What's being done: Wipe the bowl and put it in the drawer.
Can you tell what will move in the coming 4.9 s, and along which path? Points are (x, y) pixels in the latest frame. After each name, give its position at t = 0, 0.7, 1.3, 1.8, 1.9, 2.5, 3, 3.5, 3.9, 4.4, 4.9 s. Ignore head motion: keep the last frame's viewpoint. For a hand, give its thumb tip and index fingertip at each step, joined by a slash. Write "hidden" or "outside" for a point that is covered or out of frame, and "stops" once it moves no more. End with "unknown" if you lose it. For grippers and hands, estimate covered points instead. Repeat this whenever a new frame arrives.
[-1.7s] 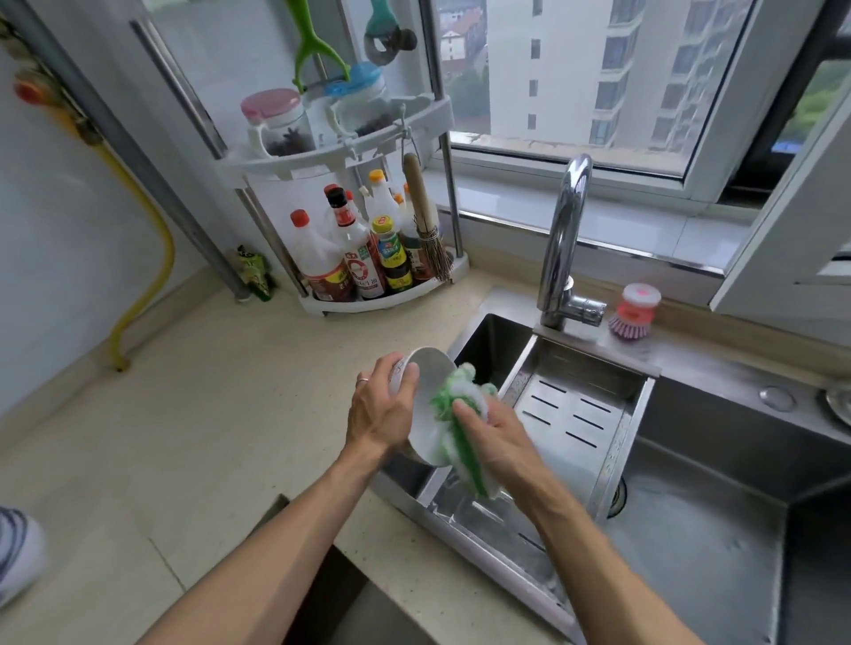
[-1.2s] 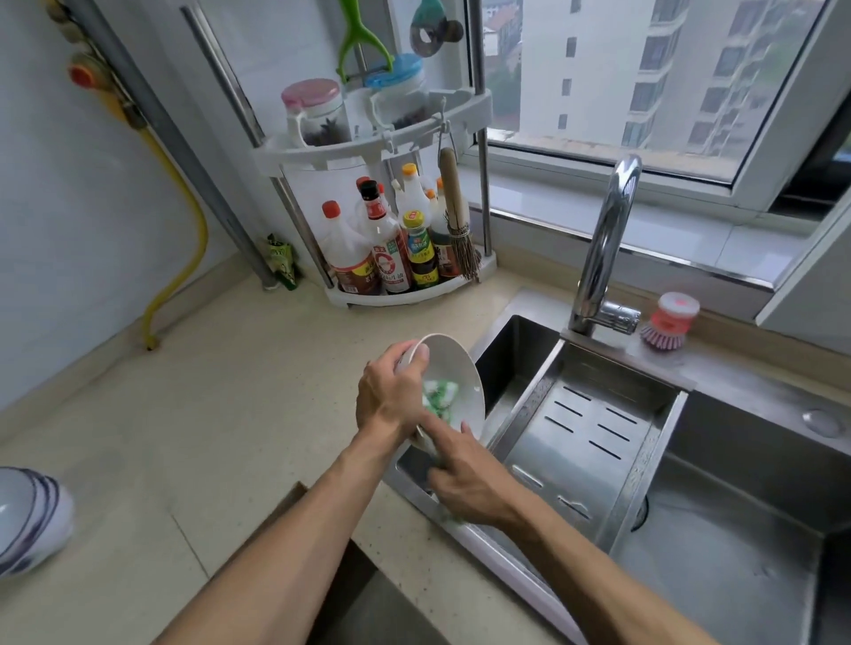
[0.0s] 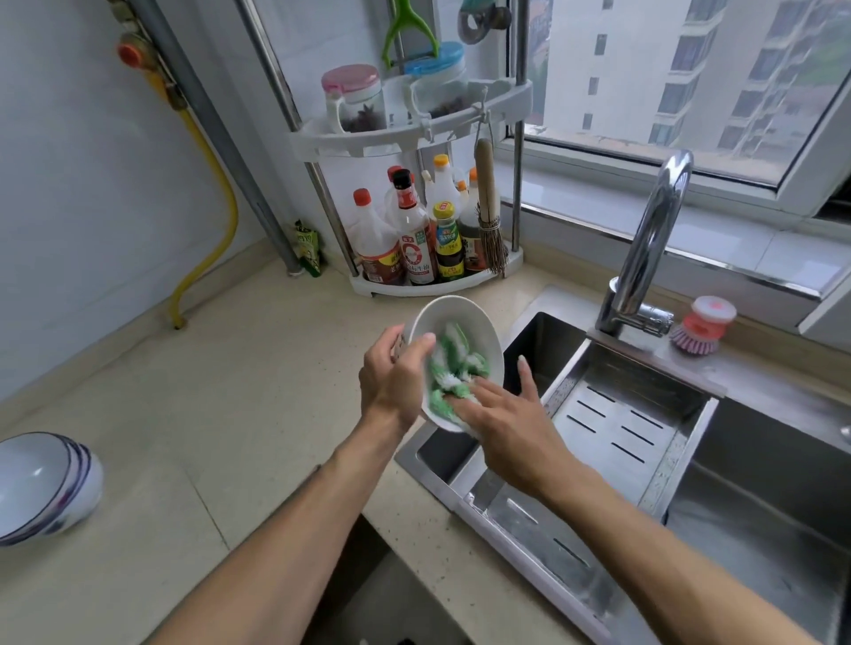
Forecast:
white bowl with cartoon prints: (455, 362) (446, 385) (433, 372) (438, 381) (440, 384) (449, 371) (437, 346) (415, 365) (411, 374) (404, 368) (407, 431)
green and white dishcloth: (455, 372) (444, 392) (416, 404) (423, 415) (443, 407) (433, 399) (434, 379) (409, 381) (401, 393) (410, 401) (407, 382)
left hand: (428, 335)/(435, 341) (422, 359)/(420, 373) (400, 368)/(409, 372) (410, 360)/(412, 378) (412, 363)/(416, 373) (423, 345)/(423, 360) (421, 355)/(400, 336) (388, 351)/(391, 352) (382, 344)/(384, 356) (385, 375)/(351, 349) (379, 395)/(392, 397)
right hand: (483, 428)/(453, 405) (470, 450)/(431, 412) (415, 457)/(397, 417) (445, 451)/(404, 402) (474, 436)/(432, 387) (439, 456)/(403, 400) (432, 424)/(422, 410) (430, 441)/(371, 397) (420, 451)/(370, 413) (406, 445)/(397, 434) (465, 415)/(396, 393)

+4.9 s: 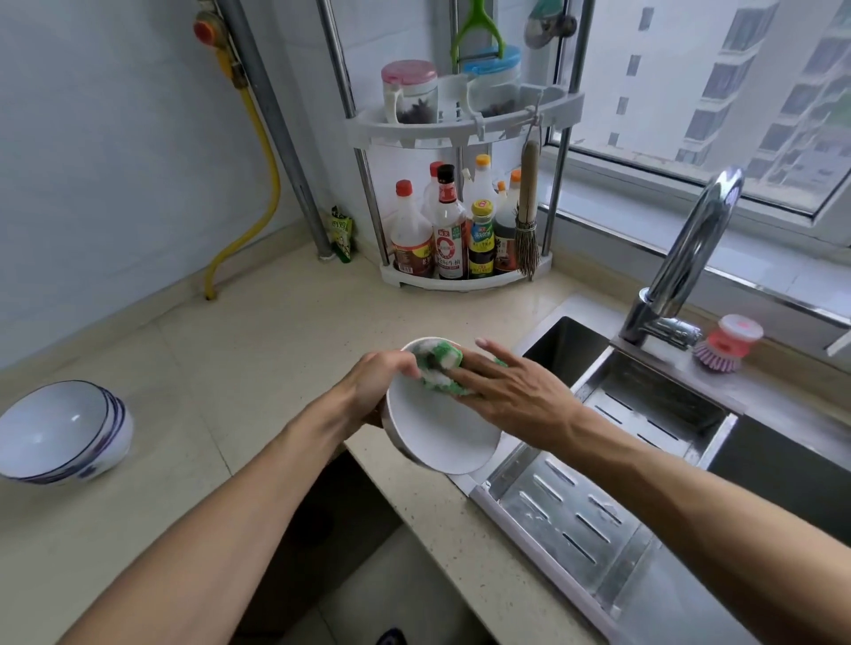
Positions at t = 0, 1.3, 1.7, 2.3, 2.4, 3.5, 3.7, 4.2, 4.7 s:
white bowl with cartoon prints: (440, 410) (474, 416) (490, 406) (479, 391) (482, 387) (495, 384) (485, 387) (496, 385) (503, 382)
green and white dishcloth: (440, 366) (512, 354) (518, 342) (512, 343) (508, 366) (529, 382) (505, 316) (527, 381) (535, 413)
left hand: (419, 372)/(426, 378) (501, 428)/(495, 422) (517, 419)/(513, 409) (511, 395)/(504, 380) (509, 395)/(501, 380) (533, 391)/(517, 372) (516, 394)/(512, 384) (519, 401)/(508, 386) (521, 408)/(514, 388)
right hand: (493, 403)/(431, 374) (503, 365)/(479, 342) (522, 338)/(491, 326) (510, 347)/(494, 331) (516, 336)/(494, 326) (523, 335)/(500, 340) (502, 333)/(481, 321) (526, 329)/(497, 330) (523, 349)/(495, 358)

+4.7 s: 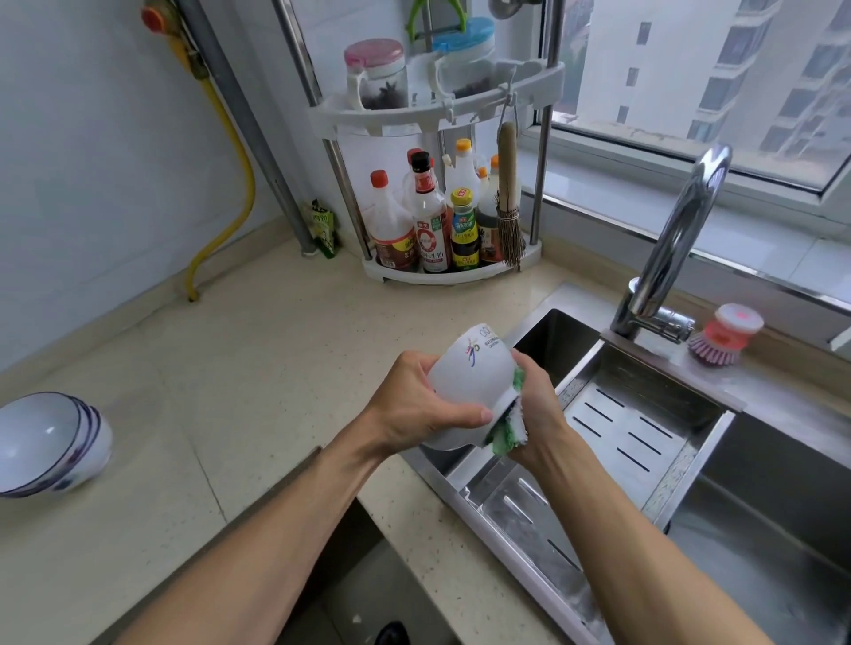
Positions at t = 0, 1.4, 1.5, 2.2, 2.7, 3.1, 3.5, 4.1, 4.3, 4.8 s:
white bowl with cartoon prints: (468, 387) (455, 384) (446, 392) (442, 382) (453, 378) (462, 381) (455, 381) (461, 378) (452, 386) (456, 366)
green and white dishcloth: (509, 416) (489, 369) (474, 328) (472, 327) (492, 376) (496, 363) (490, 372) (497, 366) (484, 320) (503, 370)
left hand: (488, 416)/(480, 394) (491, 395)/(476, 378) (478, 392)/(467, 384) (468, 392)/(454, 382) (494, 384)/(472, 366) (483, 408)/(476, 387) (479, 401)/(468, 380) (498, 389)/(474, 370) (478, 396)/(475, 383) (476, 379)/(464, 360)
right hand: (496, 348)/(467, 358) (486, 323)/(464, 330) (466, 328)/(446, 315) (464, 326)/(447, 314) (486, 334)/(468, 347) (493, 317)/(461, 323) (486, 321)/(460, 328) (498, 328)/(479, 345) (476, 326)/(455, 307) (496, 321)/(474, 344)

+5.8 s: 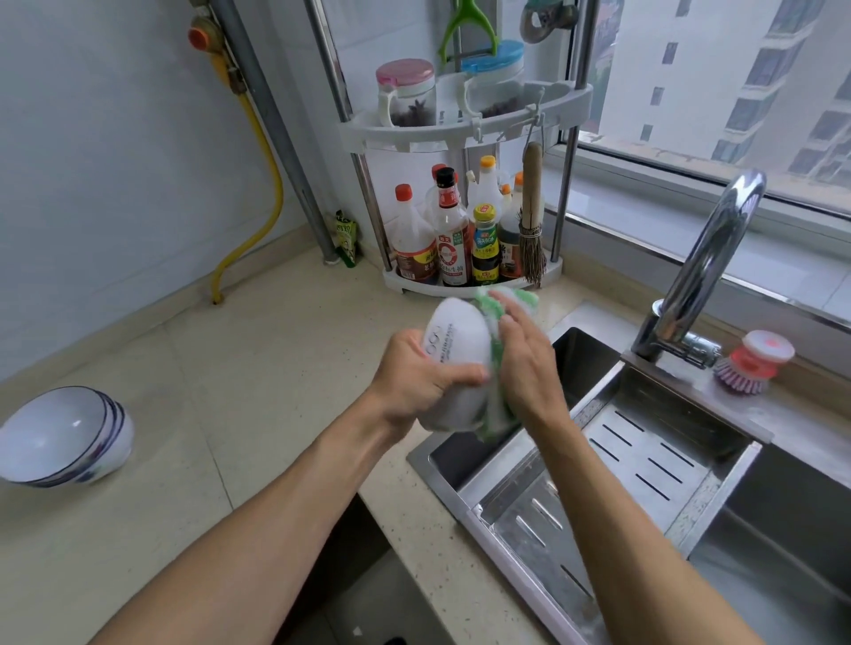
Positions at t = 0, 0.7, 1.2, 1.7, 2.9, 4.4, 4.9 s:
white bowl with cartoon prints: (455, 364) (432, 366) (455, 398) (443, 383) outside outside outside
green and white dishcloth: (500, 356) (474, 384) (531, 420) (443, 429) outside outside outside
left hand: (484, 375)/(470, 361) (459, 360)/(447, 353) (438, 387)/(437, 368) (420, 358)/(437, 377) outside outside outside
right hand: (507, 308)/(478, 300) (489, 359)/(479, 343) (501, 350)/(476, 361) (415, 421)/(419, 432) outside outside outside

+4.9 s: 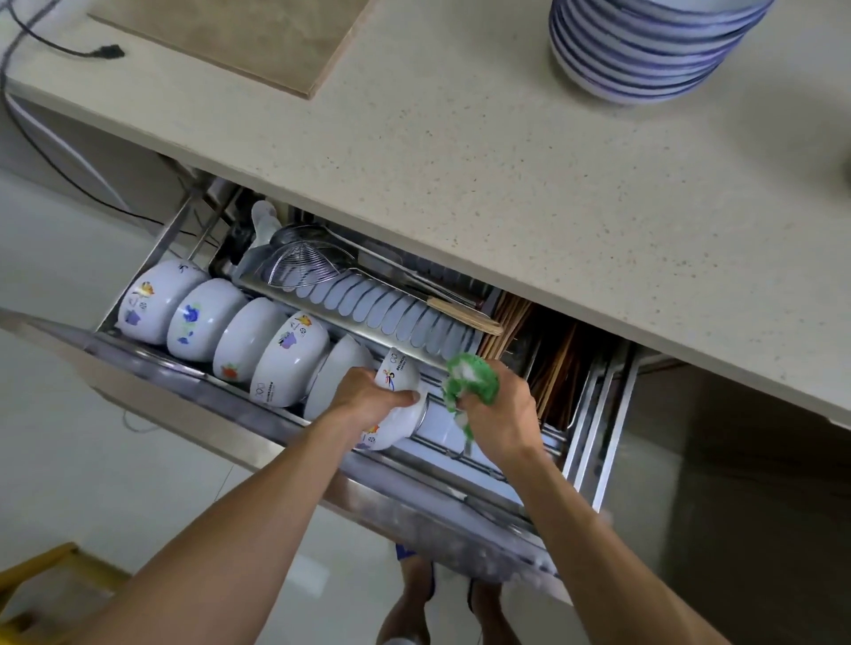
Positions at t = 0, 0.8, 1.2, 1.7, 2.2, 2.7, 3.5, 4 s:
green and white dishcloth: (469, 386) (516, 394) outside outside outside outside outside outside
left hand: (419, 392)/(395, 392) (471, 386)/(463, 339) (739, 349)/(750, 261) outside outside outside outside unknown
right hand: (474, 391)/(468, 371) (516, 399)/(517, 373) outside outside outside outside outside outside

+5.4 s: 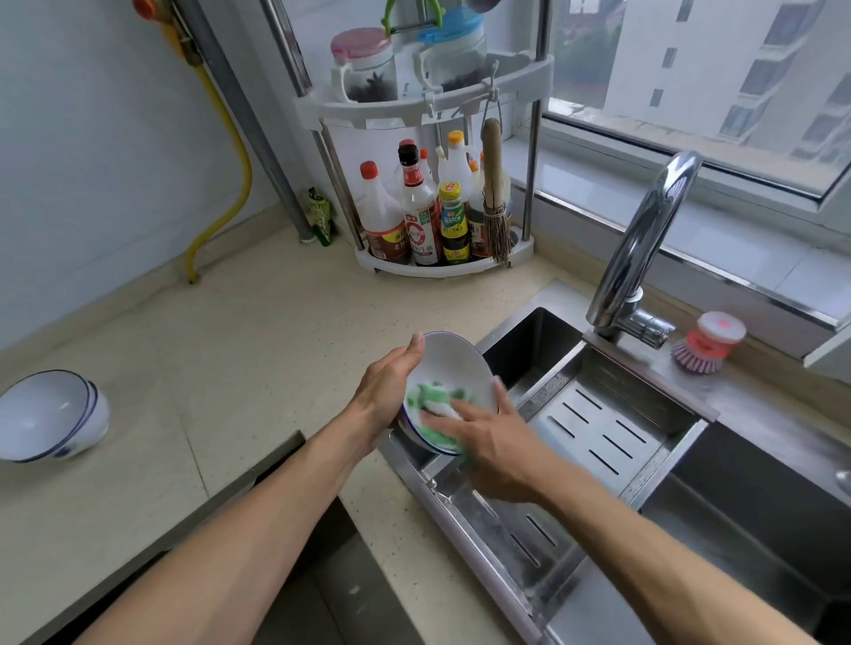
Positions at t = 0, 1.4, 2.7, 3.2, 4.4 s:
green and white dishcloth: (437, 410) (416, 381) (406, 389) (402, 369) (398, 364)
blue-rimmed white bowl: (447, 391) (432, 366) (419, 376) (412, 352) (407, 346)
left hand: (421, 329)/(437, 350) (406, 354)/(404, 363) (398, 340)/(405, 358) (386, 341)/(390, 340) (377, 335)/(380, 330)
right hand: (468, 455)/(413, 401) (430, 434)/(389, 393) (442, 427)/(388, 396) (431, 433)/(391, 391) (422, 421)/(382, 387)

